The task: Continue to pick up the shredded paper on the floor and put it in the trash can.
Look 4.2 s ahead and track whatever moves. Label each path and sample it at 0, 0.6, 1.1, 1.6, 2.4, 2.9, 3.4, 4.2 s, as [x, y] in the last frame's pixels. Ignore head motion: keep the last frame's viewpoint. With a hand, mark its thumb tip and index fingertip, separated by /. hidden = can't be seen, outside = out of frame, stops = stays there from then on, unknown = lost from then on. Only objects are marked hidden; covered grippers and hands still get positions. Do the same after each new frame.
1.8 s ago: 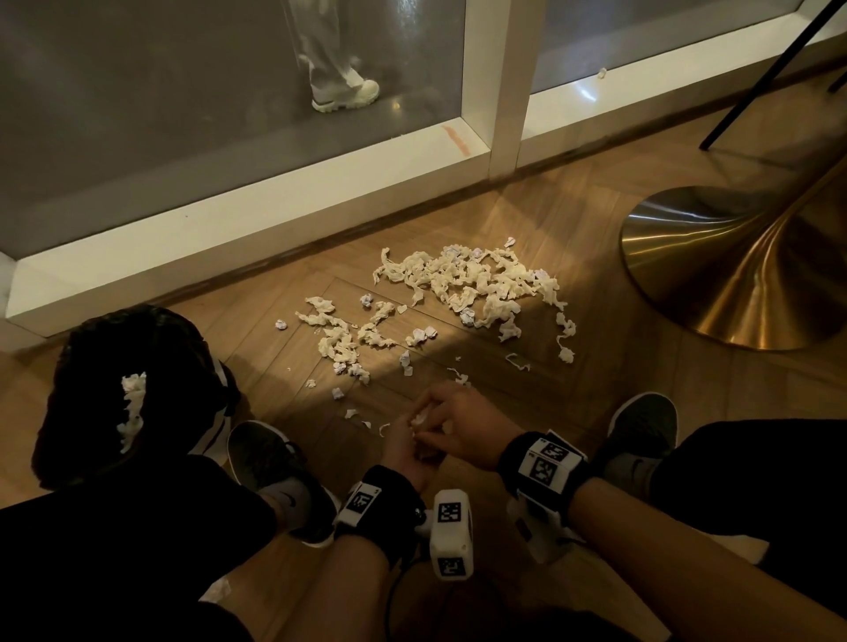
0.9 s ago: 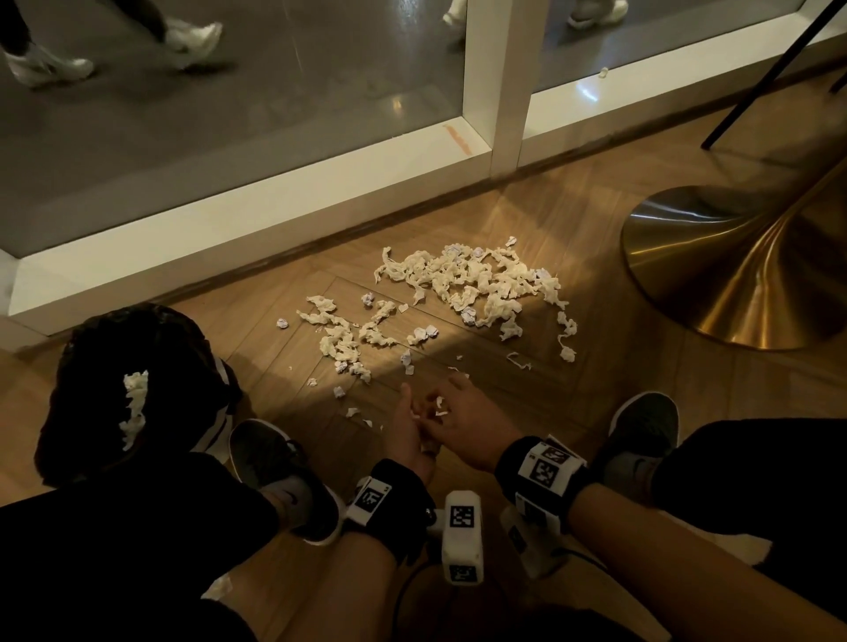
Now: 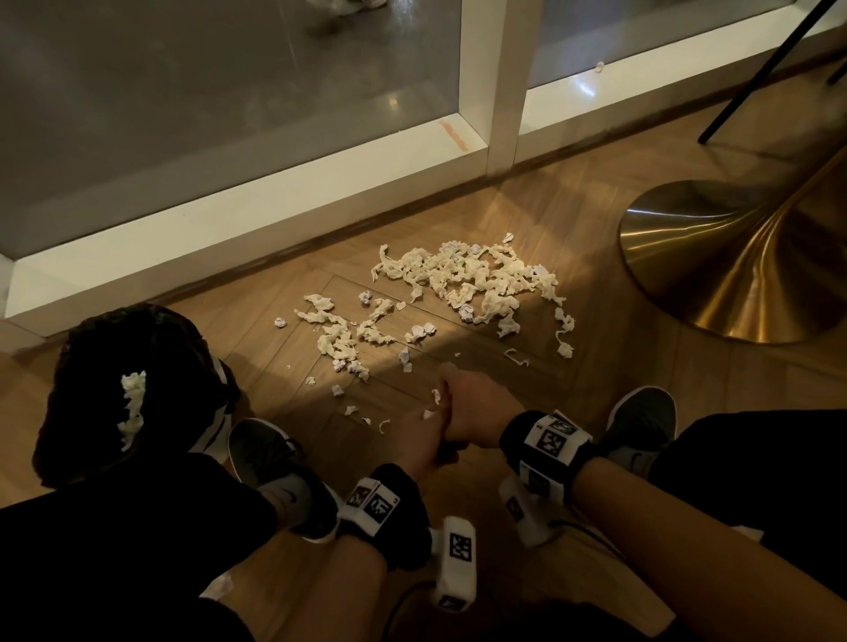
small wad of shredded paper: [431, 408] [409, 426] [412, 423] hidden hidden hidden hidden hidden
left hand: [449, 410]/[461, 420] [421, 411]/[428, 429] [411, 400]/[422, 420] [390, 384]/[397, 417] unknown
right hand: [440, 431]/[440, 398] [429, 428]/[424, 404] [434, 413]/[439, 415] [441, 409]/[451, 424] unknown

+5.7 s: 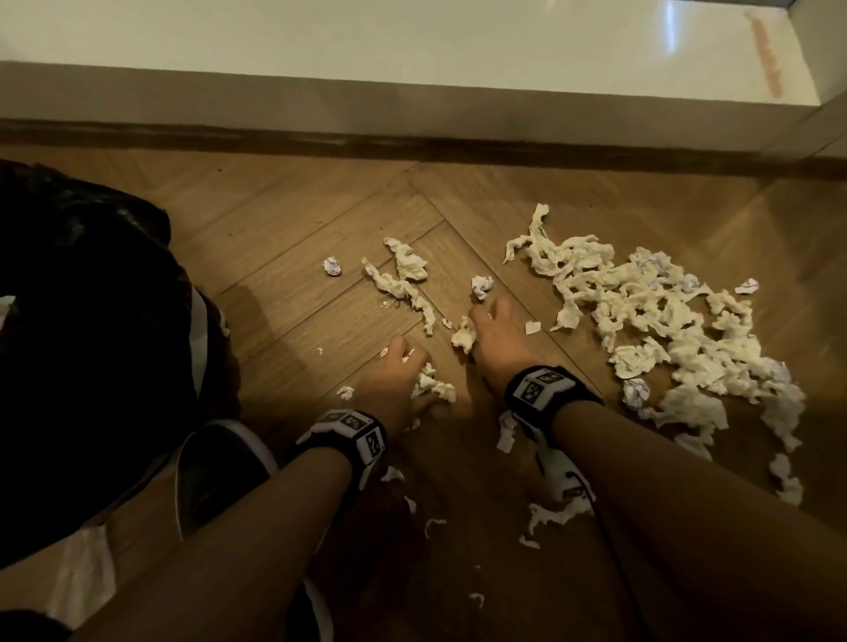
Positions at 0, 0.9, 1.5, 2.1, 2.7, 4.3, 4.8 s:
bunch of shredded white paper: [429, 384] [504, 512] outside outside outside outside outside
left hand: [435, 399]/[424, 364] [515, 533]/[512, 518] outside outside outside unknown
right hand: [483, 353]/[471, 318] [534, 532]/[521, 528] outside outside outside outside outside

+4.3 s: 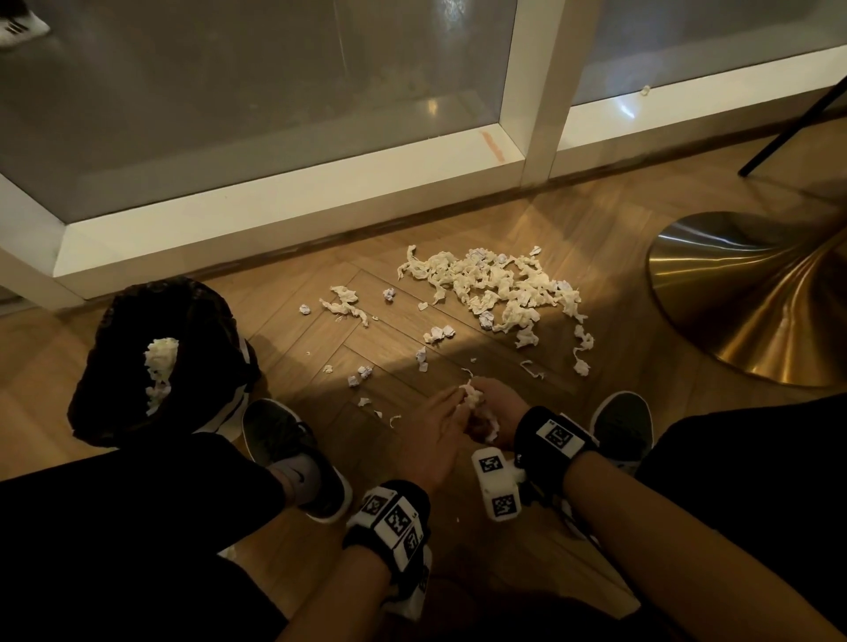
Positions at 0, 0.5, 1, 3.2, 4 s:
bunch of shredded white paper: [474, 402] [470, 420] [456, 423] hidden hidden
right hand: [468, 383]/[463, 395] [455, 407]/[445, 407] [432, 406]/[445, 428] [396, 396]/[390, 398] [432, 394]/[426, 394]

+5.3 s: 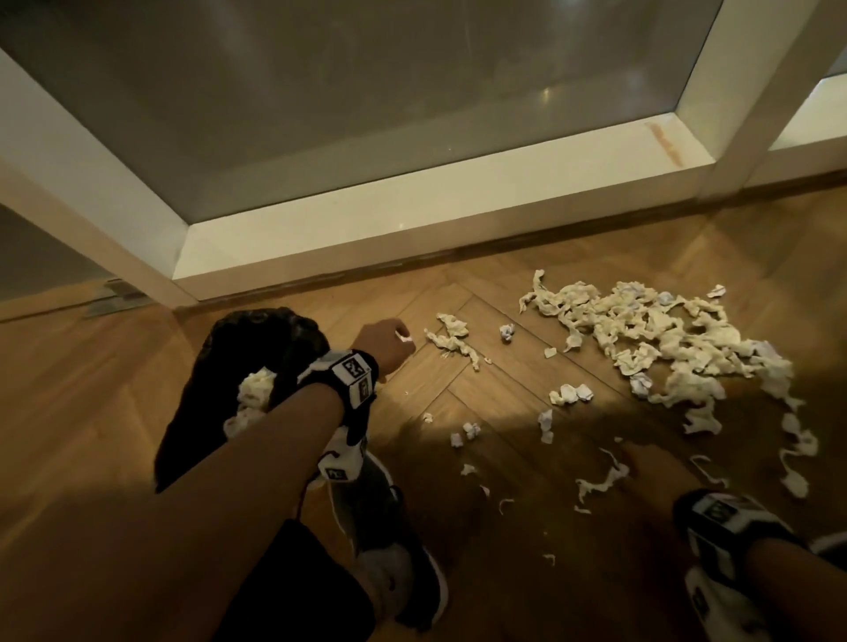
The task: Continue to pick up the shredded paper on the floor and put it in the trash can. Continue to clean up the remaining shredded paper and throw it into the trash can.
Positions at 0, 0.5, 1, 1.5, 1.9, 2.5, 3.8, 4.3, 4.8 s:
clump of twisted paper strips: [453, 338] [453, 338] [467, 348] [425, 318] [424, 319] [471, 337] [584, 576] [574, 583] [563, 591]
crumpled white paper bits: [570, 394] [570, 394] [541, 361] [512, 329] [504, 336] [553, 385] hidden hidden hidden
left hand: [414, 342]/[407, 335] [456, 324]/[425, 302] [474, 363]/[475, 345] [430, 317]/[427, 324] [432, 319]/[416, 317] [464, 334]/[464, 328] [590, 530]/[639, 569] [577, 560]/[647, 598] [554, 565]/[610, 595]
right hand: [615, 477]/[620, 449] [548, 401]/[577, 386] [537, 407]/[538, 401] [509, 330]/[512, 330] [511, 332]/[506, 326] [543, 380]/[544, 374] [592, 595]/[578, 560] [583, 614]/[572, 594] [558, 625]/[549, 598]

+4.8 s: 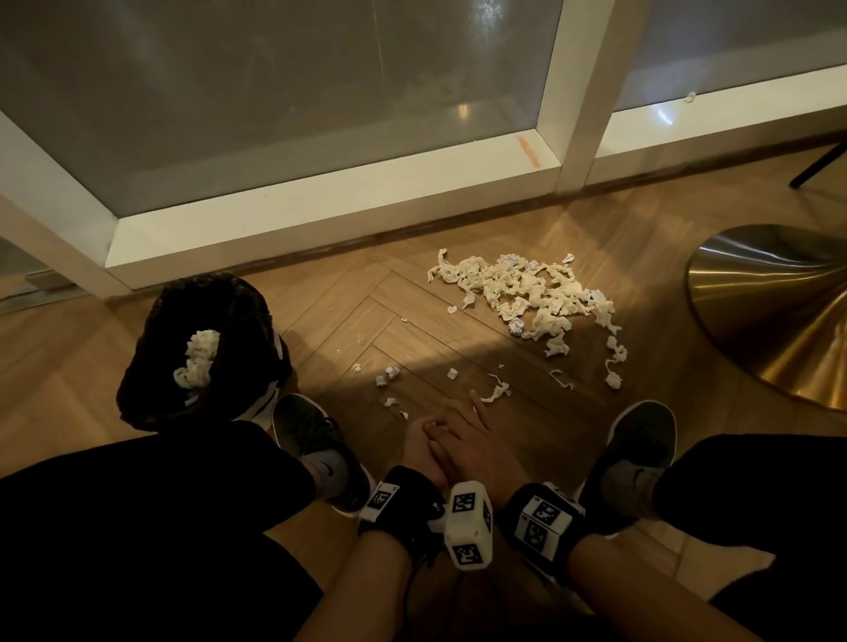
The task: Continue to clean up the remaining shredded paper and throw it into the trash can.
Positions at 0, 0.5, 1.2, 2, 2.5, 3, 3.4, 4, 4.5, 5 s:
left hand: [436, 421]/[466, 424] [469, 425]/[467, 426] [446, 418]/[472, 425] [443, 418]/[466, 433] [471, 437]/[474, 460] [313, 321]/[304, 351] [185, 308]/[179, 333] [199, 306]/[211, 310] [364, 361]/[363, 352] [399, 365]/[388, 365]
right hand: [432, 443]/[433, 441] [436, 439]/[424, 419] [437, 460]/[430, 448] [443, 458]/[439, 449] [459, 482]/[456, 448] [482, 451]/[483, 447] [495, 463]/[504, 467] [507, 471]/[506, 468] [516, 447]/[523, 427] [485, 407]/[511, 378]

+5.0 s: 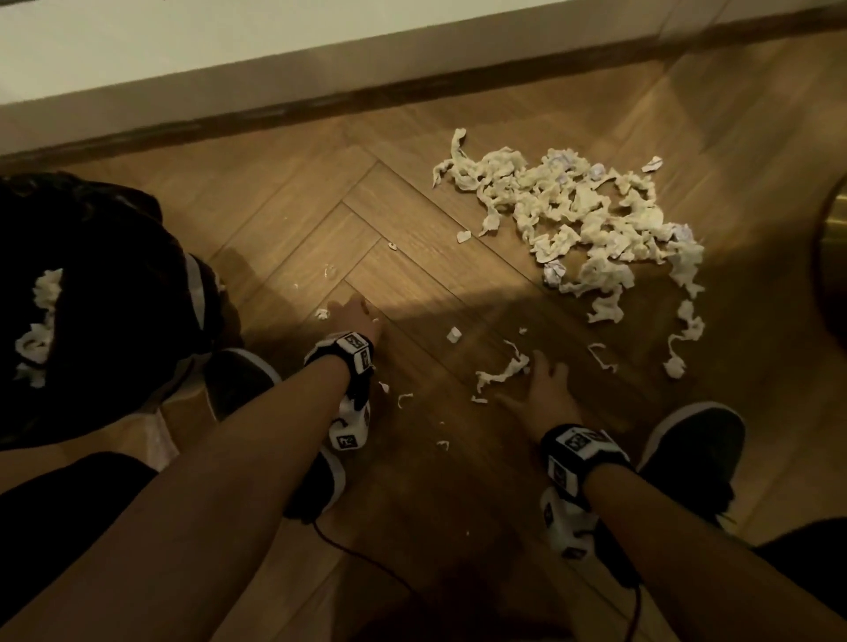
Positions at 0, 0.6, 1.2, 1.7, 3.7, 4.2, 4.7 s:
small white paper scraps: [362, 347] [360, 365] [384, 381] [405, 394] [421, 532] hidden hidden
thin torn paper strip: [503, 372] [487, 360] [452, 341] [486, 405] hidden hidden hidden
left hand: [381, 320]/[367, 315] [359, 345]/[346, 347] [372, 372]/[367, 384] [401, 393]/[397, 395] unknown
right hand: [495, 396]/[535, 353] [494, 354]/[492, 350] [460, 334]/[457, 332] [496, 406]/[495, 407] [431, 532]/[420, 527] [404, 577]/[390, 562] [406, 600]/[396, 571]

